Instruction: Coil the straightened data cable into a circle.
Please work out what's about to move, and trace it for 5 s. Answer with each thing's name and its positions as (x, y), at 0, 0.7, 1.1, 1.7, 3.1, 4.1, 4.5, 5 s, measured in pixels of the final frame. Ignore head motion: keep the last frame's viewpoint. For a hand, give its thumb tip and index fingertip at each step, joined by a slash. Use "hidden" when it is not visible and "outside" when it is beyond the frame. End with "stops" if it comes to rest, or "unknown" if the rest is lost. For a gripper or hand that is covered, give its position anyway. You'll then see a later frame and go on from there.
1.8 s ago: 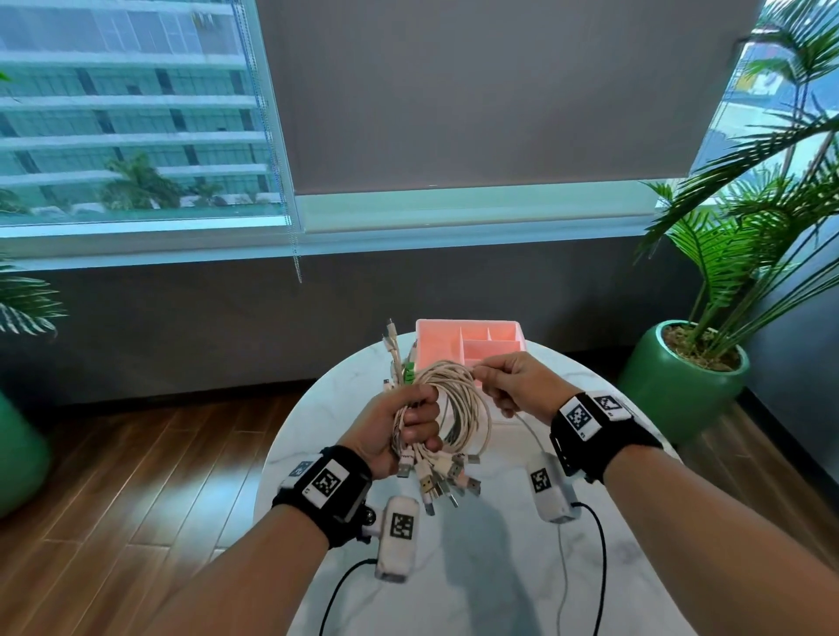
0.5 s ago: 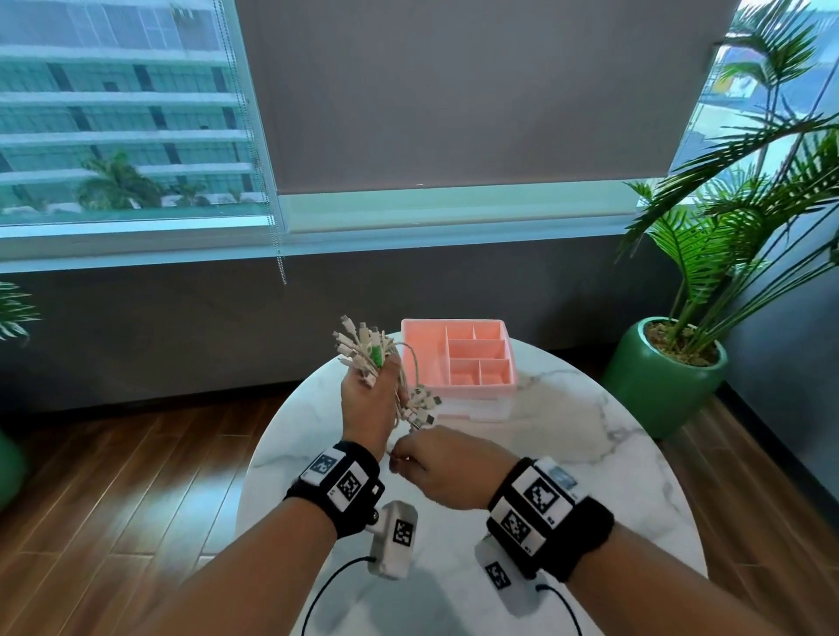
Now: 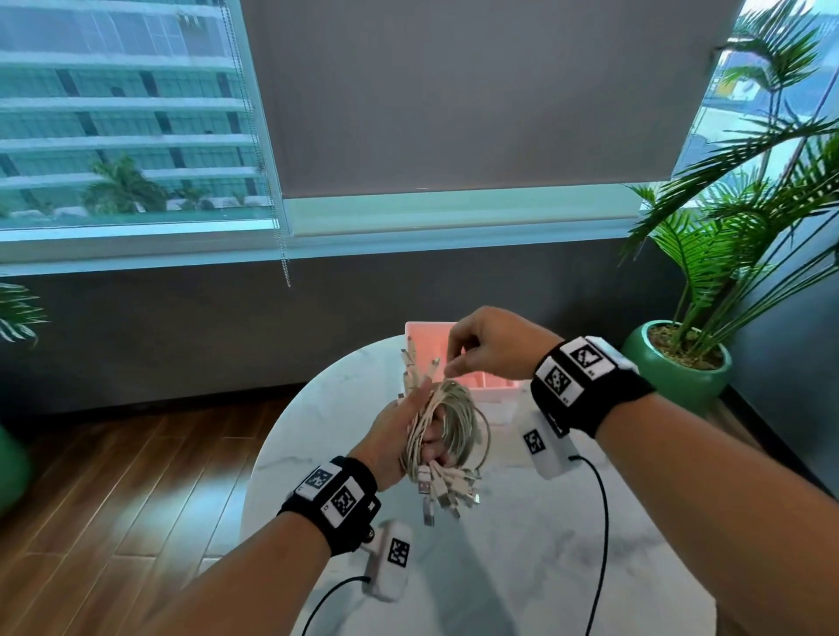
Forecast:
bundle of white data cables: (444, 435) (433, 405) (419, 380) (394, 382) (457, 476) (446, 488) (459, 473) (463, 491)
left hand: (430, 376)/(440, 413) (413, 367)/(415, 387) (392, 343)/(397, 362) (386, 351)/(390, 369) (457, 461)/(461, 453) (446, 461)/(457, 451) (453, 451)/(453, 437) (458, 462)/(463, 454)
right hand: (442, 373)/(453, 368) (468, 374)/(475, 397) (468, 415)/(459, 422) (424, 465)/(419, 483) (437, 441)/(451, 437) (454, 460)/(437, 435) (472, 455)/(467, 453) (478, 473)/(474, 467)

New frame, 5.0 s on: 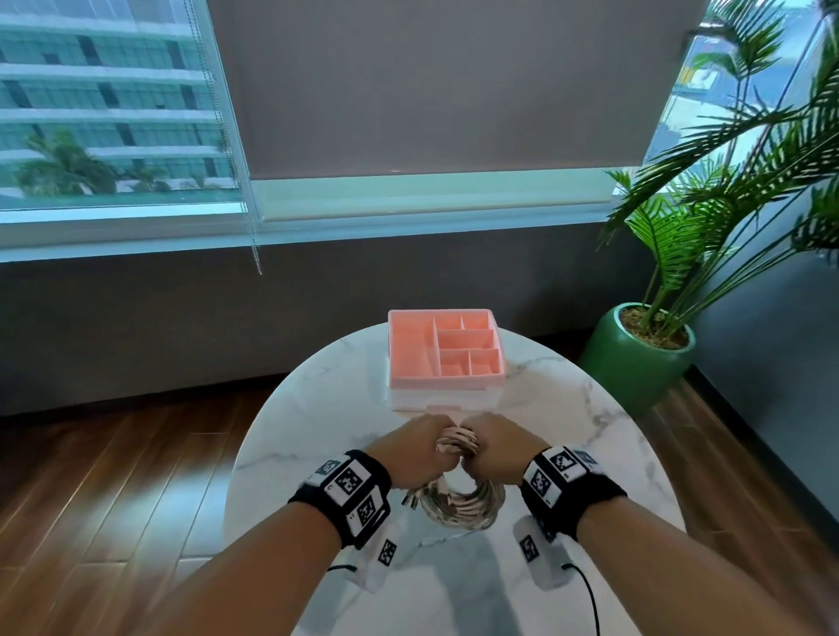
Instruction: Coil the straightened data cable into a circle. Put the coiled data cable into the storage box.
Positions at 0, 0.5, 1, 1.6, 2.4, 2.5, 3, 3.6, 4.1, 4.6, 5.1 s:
bundle of white data cables: (459, 483) (515, 456) (533, 460) (533, 444) (534, 446) (533, 445) (503, 390) (444, 411) (451, 413) stops
clear plastic storage box drawer: (446, 400) (446, 400) (465, 387) (458, 403) (448, 422) (448, 422) (451, 424) (444, 424) (455, 419) stops
left hand: (453, 454)/(456, 445) (440, 408)/(444, 422) (451, 392)/(452, 408) (452, 419)/(458, 423) (399, 461)/(398, 461) (387, 444)/(383, 445) (398, 435)/(397, 431) (398, 435)/(397, 432) (439, 416)/(438, 389) (450, 429)/(440, 396) (448, 427)/(441, 394)
right hand: (472, 464)/(469, 459) (534, 456)/(532, 458) (545, 462)/(547, 467) (549, 450)/(546, 451) (548, 456)/(548, 460) (545, 454)/(545, 457) (515, 403)/(514, 406) (457, 408)/(453, 398) (457, 416)/(468, 416) (459, 415)/(468, 396) (452, 428)/(463, 401)

